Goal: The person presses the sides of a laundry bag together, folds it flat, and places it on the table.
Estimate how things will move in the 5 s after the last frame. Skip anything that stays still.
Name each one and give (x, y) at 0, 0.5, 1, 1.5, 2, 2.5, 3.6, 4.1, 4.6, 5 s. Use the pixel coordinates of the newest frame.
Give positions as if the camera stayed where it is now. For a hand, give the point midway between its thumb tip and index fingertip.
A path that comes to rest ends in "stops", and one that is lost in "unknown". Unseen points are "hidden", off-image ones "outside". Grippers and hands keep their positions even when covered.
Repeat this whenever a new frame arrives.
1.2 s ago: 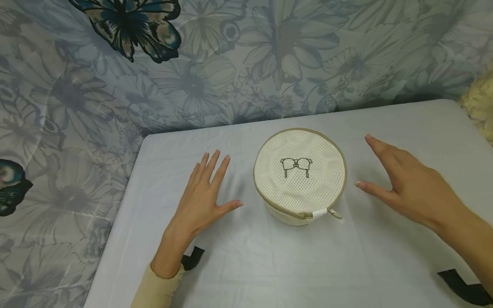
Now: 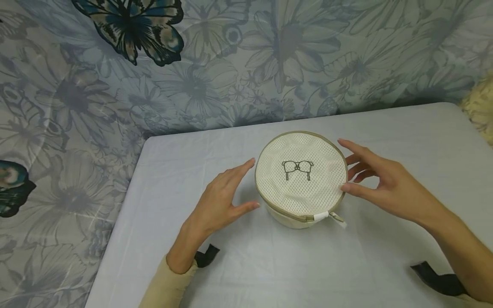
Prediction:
round white mesh laundry bag: (301, 178) (300, 178) (299, 179) (299, 180) (299, 182) (299, 183) (300, 187) stops
left hand: (264, 184) (271, 183) (273, 182) (276, 183) (278, 184) (280, 184) (283, 187) (283, 190) (285, 190) (292, 190)
right hand: (349, 167) (340, 172) (338, 176) (339, 179) (336, 184) (336, 183) (336, 189) (334, 191) (331, 186) (317, 190)

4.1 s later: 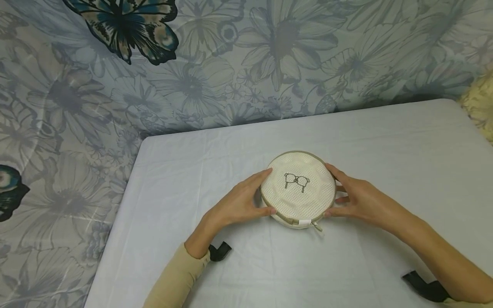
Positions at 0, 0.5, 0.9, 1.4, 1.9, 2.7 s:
left hand: (281, 189) (284, 189) (290, 190) (295, 193) (299, 196) unknown
right hand: (332, 190) (329, 185) (316, 189) (310, 193) (308, 195) (306, 197)

